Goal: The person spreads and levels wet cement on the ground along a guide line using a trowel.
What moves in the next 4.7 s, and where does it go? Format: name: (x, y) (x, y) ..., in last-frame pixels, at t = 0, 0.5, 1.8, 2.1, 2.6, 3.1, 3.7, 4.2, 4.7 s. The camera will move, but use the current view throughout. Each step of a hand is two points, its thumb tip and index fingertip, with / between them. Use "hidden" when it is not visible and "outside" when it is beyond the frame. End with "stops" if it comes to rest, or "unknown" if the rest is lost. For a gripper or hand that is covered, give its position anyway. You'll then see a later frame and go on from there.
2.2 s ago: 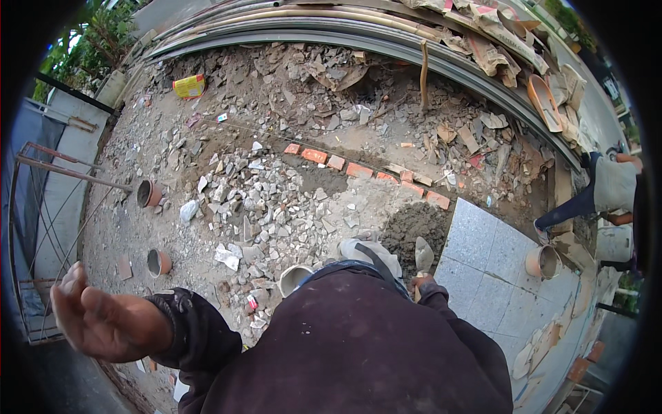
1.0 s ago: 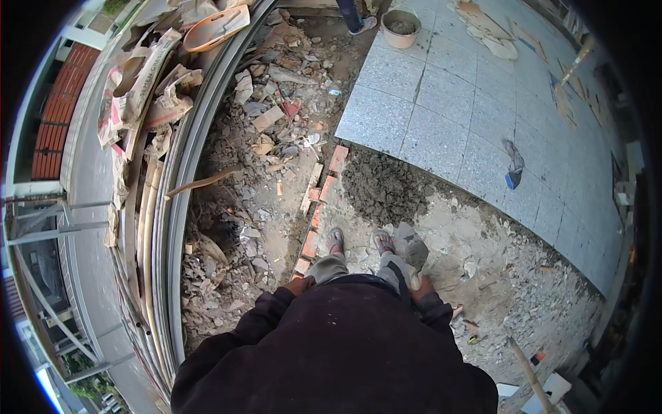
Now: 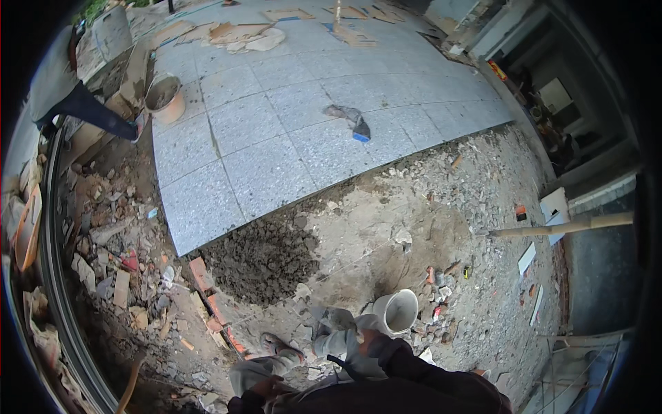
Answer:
metal trowel with wooden handle: (368, 326) (274, 239) (241, 263) (240, 268) (288, 250) (274, 265) (217, 258) (221, 247) (232, 238)
left hand: (278, 387)/(279, 380) (238, 341)/(234, 336) (238, 356)/(231, 351) (242, 347)/(234, 341) (243, 349)/(234, 341) (239, 353)/(231, 347) (245, 356)/(237, 348) (243, 362)/(234, 355) (241, 361)/(235, 353)
right hand: (360, 346)/(363, 331) (292, 256)/(292, 246) (249, 273)/(256, 273) (249, 274)/(256, 266) (288, 255)/(289, 244) (277, 274)/(280, 272) (219, 253)/(219, 259) (235, 248)/(234, 240) (237, 240)/(237, 230)

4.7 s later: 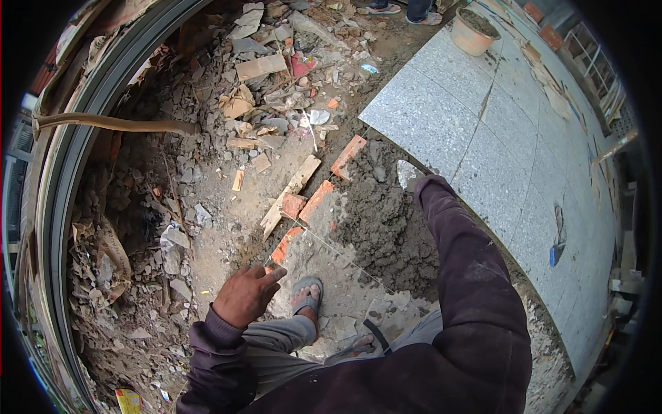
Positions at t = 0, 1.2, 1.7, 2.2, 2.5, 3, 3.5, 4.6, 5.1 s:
metal trowel with wooden handle: (409, 176) (402, 243) (381, 233) (378, 219) (345, 209) (383, 263) (412, 273) (427, 289) (354, 256)
left hand: (276, 288)/(284, 272) (271, 287)/(278, 270) (286, 289)/(295, 271) (279, 288)/(286, 270) (289, 282)/(295, 265) (277, 277)/(280, 263) (274, 263)/(277, 248) (288, 268)/(293, 250) (290, 275)/(296, 254)
right hand: (412, 183)/(420, 176) (393, 256)/(405, 244) (381, 245)/(378, 247) (376, 211)/(378, 217) (360, 237)/(360, 231) (402, 276)/(407, 274) (410, 297)/(421, 288) (423, 299)/(426, 296) (360, 285)/(369, 268)

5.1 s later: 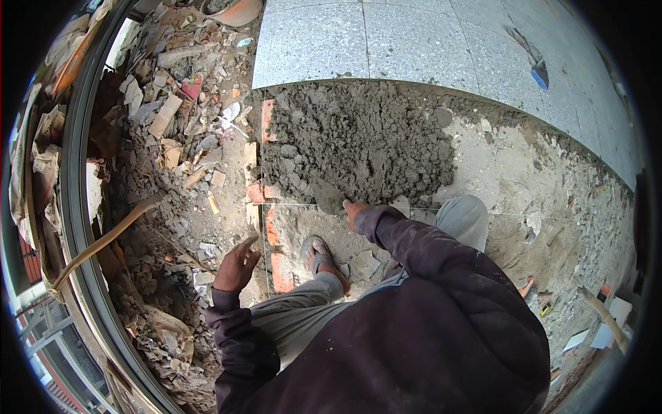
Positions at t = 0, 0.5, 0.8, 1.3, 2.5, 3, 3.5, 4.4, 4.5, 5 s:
metal trowel with wooden handle: (329, 198) (391, 201) (392, 157) (393, 180) (383, 173) (372, 175) (365, 161) (345, 160) (337, 164) (289, 155)
left hand: (259, 253)/(256, 234) (266, 242)/(263, 224) (271, 231)/(267, 214) (293, 193)/(291, 181) (274, 166)/(274, 163) (285, 158)/(286, 154) (255, 176)/(253, 173) (238, 224)/(233, 218) stops
right hand: (351, 220)/(351, 199) (410, 218)/(413, 203) (400, 192)/(407, 181) (397, 208)/(410, 193) (379, 181)/(381, 186) (369, 179)/(368, 182) (356, 195)/(370, 184) (344, 178)/(350, 160) (339, 180)/(343, 170) (313, 172)/(316, 163)

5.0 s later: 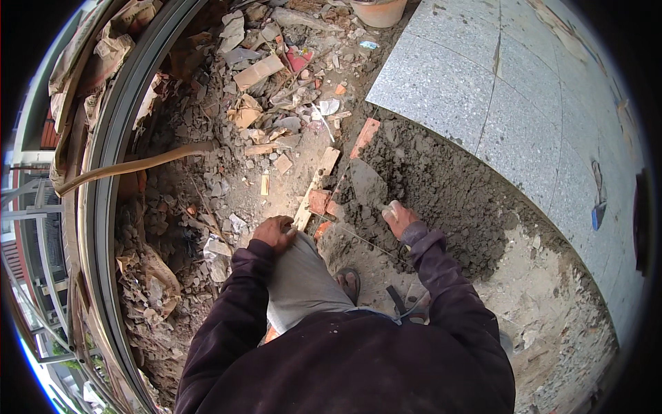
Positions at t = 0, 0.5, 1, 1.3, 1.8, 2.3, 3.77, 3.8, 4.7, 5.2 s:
metal trowel with wooden handle: (370, 187) (388, 153) (377, 155) (363, 208) (438, 259) (412, 208) (431, 223) (426, 221) (376, 219) (358, 226)
left hand: (294, 230)/(289, 221) (304, 235)/(301, 223) (286, 237)/(285, 227) (303, 223)/(302, 215) (305, 215)/(304, 209) (312, 212)/(312, 203) (302, 215)/(303, 208) (301, 216)/(303, 208) (297, 229)/(296, 220) (298, 228)/(297, 219)
right hand: (386, 216)/(390, 208) (408, 169)/(415, 165) (390, 181)/(390, 171) (376, 229)/(381, 218) (454, 277)/(460, 279) (413, 243)/(420, 233) (415, 249)/(430, 241) (406, 250)/(421, 240) (375, 253)/(386, 239) (375, 237)/(377, 236)

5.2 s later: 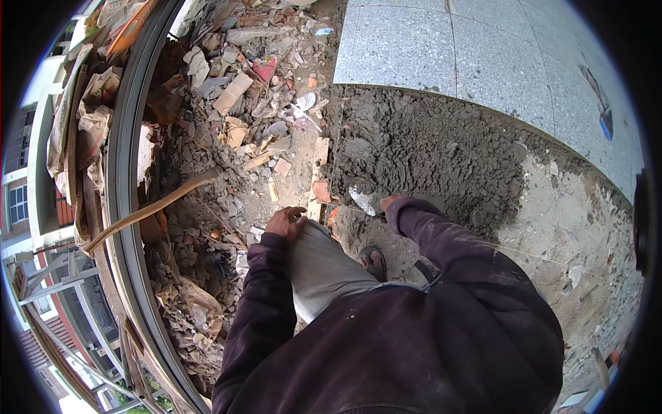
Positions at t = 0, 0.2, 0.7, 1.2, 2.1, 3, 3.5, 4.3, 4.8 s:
metal trowel with wooden handle: (365, 202) (395, 210) (391, 191) (415, 160) (493, 203) (374, 131) (483, 145) (390, 170) (484, 214)
left hand: (304, 220)/(302, 212) (300, 218)/(299, 210) (309, 210)/(308, 202) (312, 204)/(312, 196) (314, 205)/(315, 197) (316, 211)/(314, 202) (317, 207)/(313, 198) (314, 208)/(310, 198) (315, 200)/(312, 190)
right hand: (384, 208)/(388, 206) (417, 217)/(418, 211) (402, 216)/(403, 206) (416, 188)/(422, 178) (489, 223)/(495, 219) (380, 155)/(383, 145) (483, 167)/(486, 163) (393, 190)/(405, 188) (481, 233)/(492, 228)

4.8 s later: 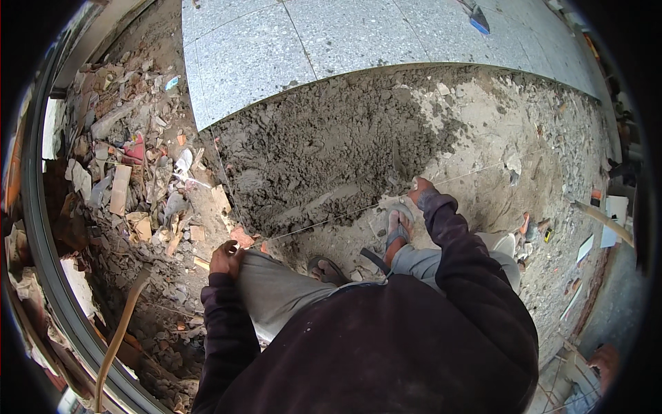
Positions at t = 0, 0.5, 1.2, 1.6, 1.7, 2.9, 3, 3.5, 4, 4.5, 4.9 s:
metal trowel with wooden handle: (399, 169) (399, 186) (282, 173) (301, 209) (312, 206) (451, 177) (463, 179) (434, 184) (443, 200) (498, 177) (503, 145)
left hand: (241, 250)/(233, 242) (250, 240)/(242, 232) (241, 270)/(232, 263) (242, 266)/(234, 261) (242, 263)/(233, 256) (235, 219)/(231, 212) (238, 213)/(235, 206) (258, 200)/(253, 190) (267, 199)/(261, 189) (272, 199)/(267, 187) (238, 231)/(238, 228)
right hand: (406, 187)/(414, 175) (397, 190)/(402, 189) (307, 184)/(304, 172) (330, 206)/(327, 201) (336, 204)/(335, 200) (489, 194)/(491, 178) (499, 203)/(497, 188) (469, 210)/(470, 192) (469, 230)/(475, 212) (501, 213)/(510, 200) (517, 175)/(517, 168)

